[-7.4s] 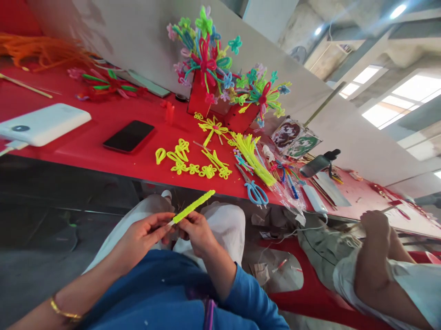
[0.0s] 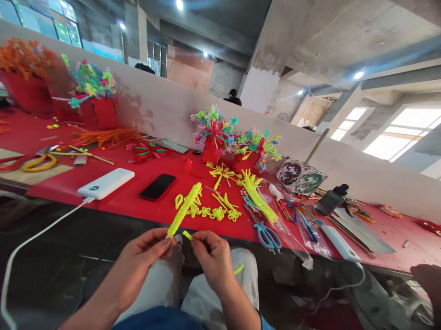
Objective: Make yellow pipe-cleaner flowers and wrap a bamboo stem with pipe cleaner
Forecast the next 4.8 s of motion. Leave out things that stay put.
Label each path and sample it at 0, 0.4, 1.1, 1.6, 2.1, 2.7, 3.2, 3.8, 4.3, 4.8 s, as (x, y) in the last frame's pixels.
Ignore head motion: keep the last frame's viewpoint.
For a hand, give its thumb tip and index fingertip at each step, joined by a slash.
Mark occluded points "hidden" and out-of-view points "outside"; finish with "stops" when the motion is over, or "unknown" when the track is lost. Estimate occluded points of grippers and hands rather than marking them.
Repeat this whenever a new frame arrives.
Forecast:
bamboo stick wrapped in yellow pipe cleaner: (183, 211) (185, 209) (198, 221) (204, 227) (202, 224) (205, 230) (219, 278) (202, 230) stops
single yellow pipe cleaner: (214, 259) (213, 264) (237, 274) (239, 273) (240, 273) (241, 278) (195, 271) (211, 303) (208, 312) (208, 309)
left hand: (176, 241)/(172, 234) (178, 241)/(175, 235) (186, 247)/(182, 235) (189, 253)/(186, 246) (185, 249)/(185, 249) (181, 245)/(185, 246) (188, 269)/(190, 278) (188, 252)/(184, 247) (183, 250)/(183, 249) (187, 249)/(185, 252)
right hand: (193, 242)/(187, 244) (190, 245)/(183, 246) (189, 244)/(181, 245) (186, 248)/(184, 253) (186, 247)/(186, 247) (187, 250)/(183, 250) (193, 263)/(196, 265) (184, 246)/(187, 250) stops

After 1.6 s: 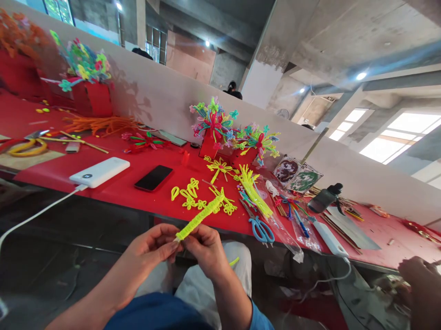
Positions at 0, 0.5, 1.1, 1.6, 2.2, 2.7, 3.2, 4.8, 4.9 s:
bamboo stick wrapped in yellow pipe cleaner: (199, 218) (197, 215) (200, 222) (211, 268) (197, 221) (196, 219) (198, 219) (202, 193) (205, 197)
single yellow pipe cleaner: (232, 263) (233, 263) (234, 268) (189, 260) (203, 291) (199, 300) (200, 296) (206, 241) (206, 251)
left hand: (182, 243)/(180, 236) (179, 239)/(179, 238) (175, 235)/(179, 236) (181, 258)/(183, 267) (182, 242)/(178, 237) (177, 240)/(177, 239) (181, 239)/(179, 242) (192, 204)/(189, 204) (192, 206)/(191, 207)
right hand: (180, 237)/(178, 243) (180, 237)/(181, 237) (181, 241)/(177, 240) (187, 253)/(189, 255) (178, 236)/(181, 240) (178, 237)/(178, 240) (180, 238)/(180, 242) (197, 207)/(190, 208) (194, 214)/(190, 213)

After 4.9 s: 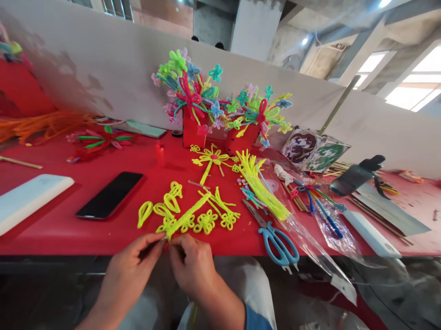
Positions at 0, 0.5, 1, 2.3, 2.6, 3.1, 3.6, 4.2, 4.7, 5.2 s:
bamboo stick wrapped in yellow pipe cleaner: (187, 214) (195, 251) (208, 314) (181, 237) (165, 229) (181, 254) outside (164, 261) (168, 265) (167, 266)
single yellow pipe cleaner: (194, 313) (217, 328) outside outside (146, 274) outside outside outside outside outside
right hand: (172, 248)/(168, 245) (176, 276)/(173, 274) (166, 326)/(171, 316) (159, 265)/(155, 269) (142, 287)/(128, 280) (144, 292)/(152, 286) outside (123, 317)/(137, 316) (133, 314)/(141, 315) (136, 310)/(143, 309)

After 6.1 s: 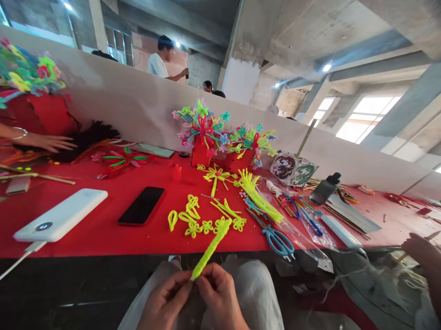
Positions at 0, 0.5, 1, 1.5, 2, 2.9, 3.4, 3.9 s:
bamboo stick wrapped in yellow pipe cleaner: (210, 250) (216, 249) (206, 291) (232, 293) (224, 267) (237, 255) (242, 255) (239, 259)
single yellow pipe cleaner: (203, 309) (196, 281) (216, 310) outside outside outside outside outside
left hand: (197, 279)/(196, 282) (195, 274)/(197, 273) (199, 295)/(204, 299) (197, 319)/(195, 321) (200, 299)/(197, 301) unknown
right hand: (194, 277)/(197, 283) (198, 290)/(193, 293) (209, 285)/(208, 285) (206, 315)/(205, 304) (202, 296)/(204, 299) (219, 284)/(221, 288) (225, 276)/(230, 282) (224, 282)/(228, 287)

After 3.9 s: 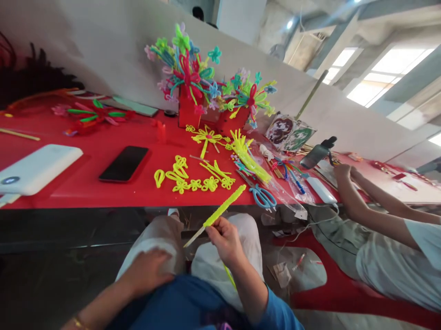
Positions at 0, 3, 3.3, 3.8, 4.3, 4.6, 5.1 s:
bamboo stick wrapped in yellow pipe cleaner: (220, 210) (202, 227) (206, 226) (204, 222) (200, 214) stops
single yellow pipe cleaner: (229, 276) hidden hidden (211, 290) (211, 287) (182, 239) (183, 240)
right hand: (205, 227)/(209, 231) (181, 249)/(183, 250) (185, 247)/(186, 251) (180, 243)/(188, 244) (181, 240)/(184, 241) (183, 243)/(179, 246) (187, 244)/(179, 246)

